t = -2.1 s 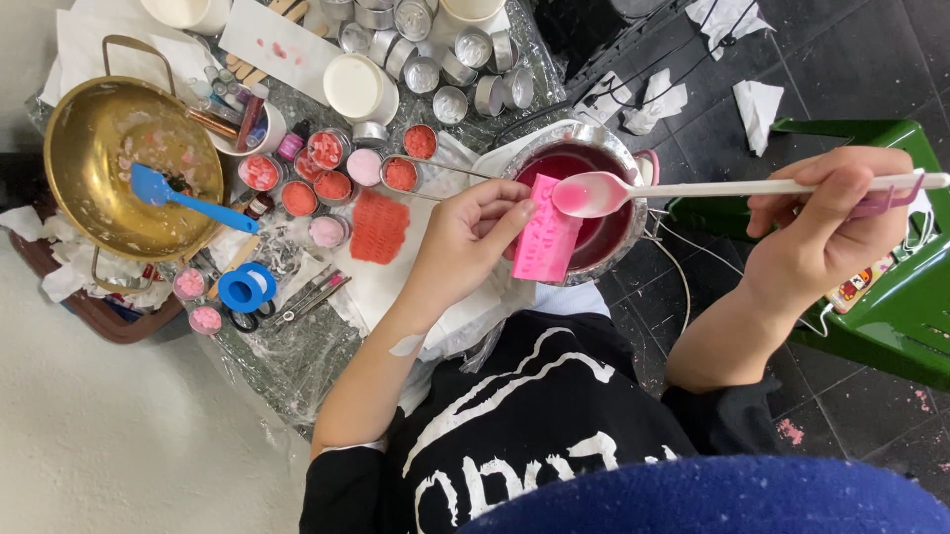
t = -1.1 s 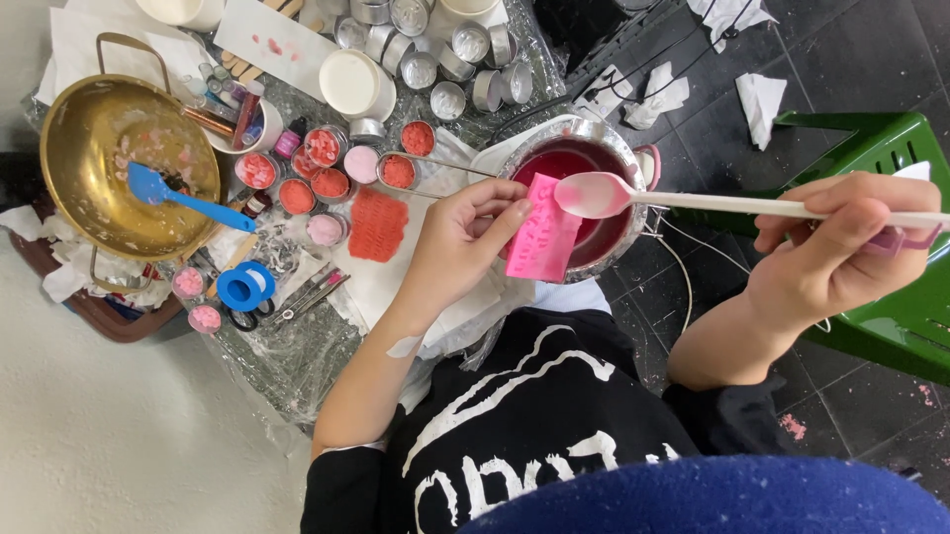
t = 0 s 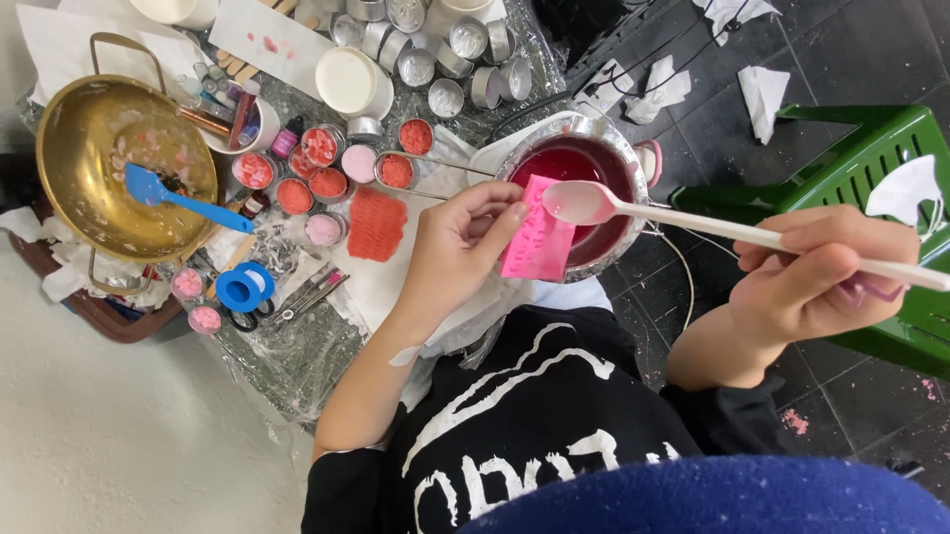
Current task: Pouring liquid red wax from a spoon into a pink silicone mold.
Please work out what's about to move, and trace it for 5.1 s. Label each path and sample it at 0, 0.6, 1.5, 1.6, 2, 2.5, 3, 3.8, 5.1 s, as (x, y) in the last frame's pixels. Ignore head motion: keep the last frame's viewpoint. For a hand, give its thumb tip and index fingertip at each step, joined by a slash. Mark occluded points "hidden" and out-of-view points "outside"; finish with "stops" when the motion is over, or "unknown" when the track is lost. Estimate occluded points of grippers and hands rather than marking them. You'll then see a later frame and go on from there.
pink silicone mold: (539, 230) (538, 225) (538, 225) (537, 226) (539, 227) (537, 222) (531, 216) (522, 195) (526, 200)
long white plastic spoon: (750, 234) (698, 198) (744, 197) (743, 199) (743, 211) (749, 223) (693, 193) (724, 197) (745, 236)
left hand: (522, 214)/(526, 194) (511, 206)/(517, 192) (521, 211)/(524, 195) (521, 211)/(524, 195) (522, 213)/(524, 195) (515, 209)/(519, 194) (500, 220)/(506, 193) (500, 230)/(495, 180) (510, 235)/(506, 190)
right hand: (844, 265)/(814, 230) (763, 190)/(744, 184) (869, 196)/(819, 191) (871, 197)/(824, 190) (871, 225)/(830, 198) (868, 252)/(831, 216) (757, 179)/(737, 183) (825, 160)/(779, 178) (846, 255)/(814, 224)

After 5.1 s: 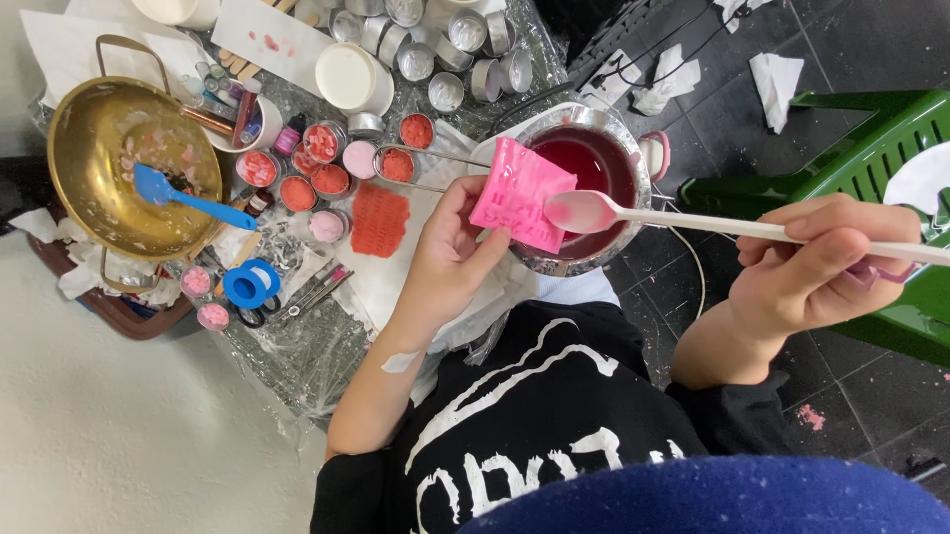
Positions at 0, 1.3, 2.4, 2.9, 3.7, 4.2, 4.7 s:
long white plastic spoon: (747, 228) (750, 199) (735, 210) (749, 223) (703, 188) (713, 193) (721, 212)
right hand: (851, 248)/(820, 216) (842, 207)/(807, 195) (844, 204)/(794, 205) (852, 216)/(811, 205) (786, 154)/(748, 173) (822, 175)/(785, 174) (828, 201)/(794, 193)

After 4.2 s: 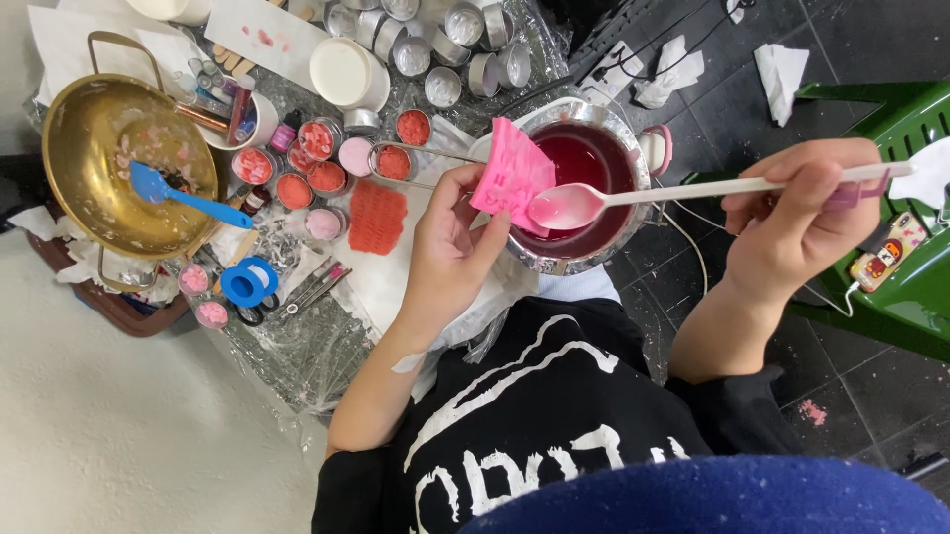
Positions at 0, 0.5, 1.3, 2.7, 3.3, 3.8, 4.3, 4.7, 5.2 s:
long white plastic spoon: (717, 188) (725, 207) (695, 178) (739, 202) (744, 205) (731, 211) (692, 181) (689, 176) (724, 190)
left hand: (509, 218)/(497, 172) (512, 219)/(498, 172) (494, 209)/(495, 190) (513, 215)/(510, 196) (507, 214)/(505, 194) (501, 214)/(502, 192) (487, 210)/(490, 190) (486, 208)/(487, 187) (499, 211)/(499, 190)
right hand: (829, 170)/(791, 168) (834, 196)/(800, 188) (769, 142)/(736, 165) (849, 213)/(810, 187) (863, 217)/(821, 193) (839, 218)/(800, 199) (758, 173)/(742, 171) (774, 136)/(741, 162) (824, 174)/(781, 181)

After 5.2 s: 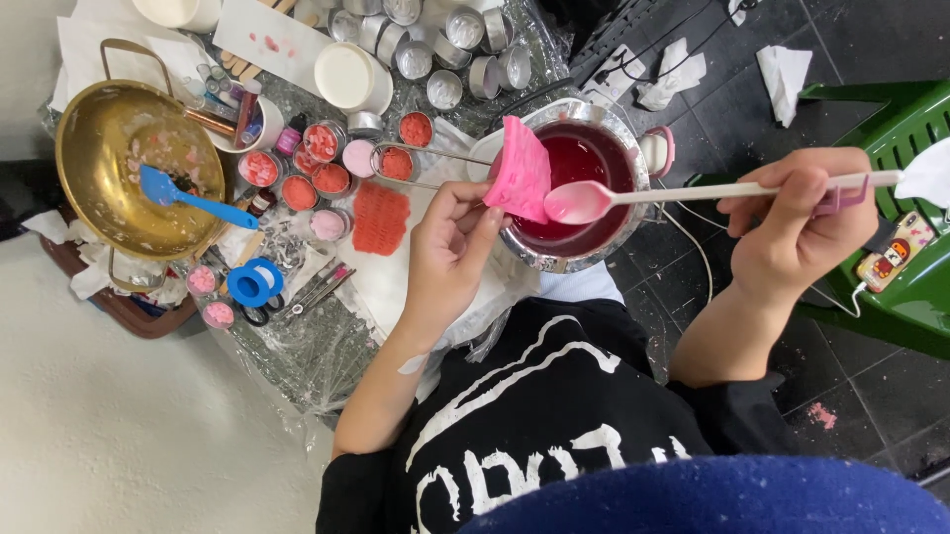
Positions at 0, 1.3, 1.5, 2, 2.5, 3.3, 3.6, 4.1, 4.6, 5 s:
long white plastic spoon: (720, 190) (720, 178) (721, 184) (710, 180) (713, 181) (743, 181) (733, 193) (708, 181) (695, 172) (764, 175)
left hand: (496, 214)/(497, 193) (497, 218)/(495, 202) (505, 218)/(500, 202) (497, 219)/(496, 200) (488, 214)/(490, 195) (498, 214)/(500, 195) (504, 215)/(505, 194) (491, 206)/(498, 189) (477, 198)/(490, 179) (473, 197)/(486, 177)
right hand: (819, 173)/(777, 180) (819, 136)/(774, 161) (834, 154)/(789, 166) (781, 152)/(756, 162) (807, 143)/(766, 164) (850, 173)/(812, 168) (832, 207)/(804, 179) (777, 174)/(757, 170) (767, 140)/(737, 161) (889, 159)/(835, 171)

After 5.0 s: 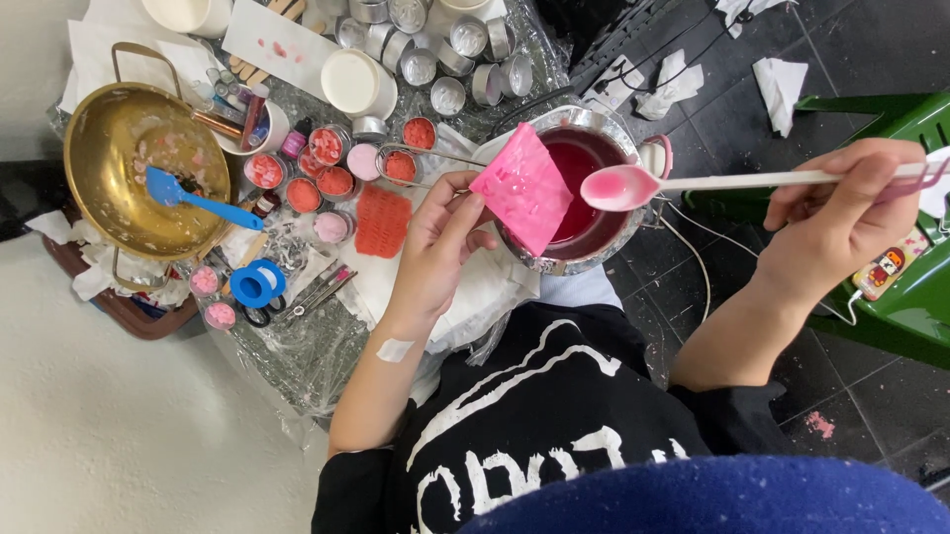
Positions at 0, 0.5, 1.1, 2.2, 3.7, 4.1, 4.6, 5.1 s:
long white plastic spoon: (760, 179) (742, 194) (744, 206) (752, 233) (725, 198) (727, 203) (678, 175) (729, 186)
left hand: (475, 199)/(487, 180) (475, 199)/(486, 183) (475, 202)/(484, 182) (484, 209)/(492, 189) (486, 203)/(495, 186) (489, 207)/(494, 189) (487, 206)/(493, 190) (500, 212)/(502, 206)
right hand: (882, 163)/(829, 176) (856, 180)/(810, 183) (866, 193)/(824, 191) (863, 245)/(833, 213) (837, 175)/(793, 189) (833, 186)/(796, 194) (730, 146)/(712, 163) (834, 149)/(790, 172)

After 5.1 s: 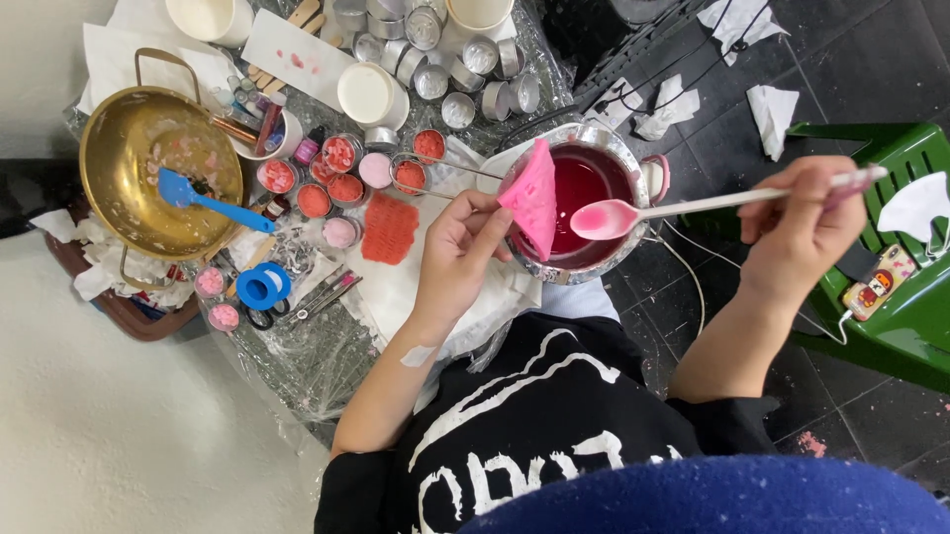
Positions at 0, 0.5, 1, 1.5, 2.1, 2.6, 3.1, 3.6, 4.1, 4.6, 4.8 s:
pink silicone mold: (531, 197) (549, 203) (548, 202) (549, 202) (548, 201) (552, 206) (547, 203) (550, 204) (550, 198) stops
long white plastic spoon: (724, 200) (734, 201) (730, 219) (738, 217) (750, 214) (723, 226) (725, 204) (693, 191) (725, 192) stops
left hand: (506, 216)/(509, 211) (527, 216)/(534, 215) (529, 212)/(534, 214) (529, 214)/(534, 216) (520, 215)/(526, 212) (503, 203)/(513, 207) (489, 200)/(506, 196) (487, 194)/(509, 190) (489, 194)/(511, 185) (488, 201)/(503, 188) (491, 205)/(498, 183)
right hand: (822, 167)/(781, 189) (852, 184)/(804, 194) (832, 215)/(796, 219) (839, 215)/(809, 210) (844, 229)/(822, 211) (811, 269)/(813, 233) (809, 202)/(782, 201) (752, 164)/(727, 183) (819, 169)/(776, 185) (834, 174)/(787, 189) (835, 175)/(788, 190)

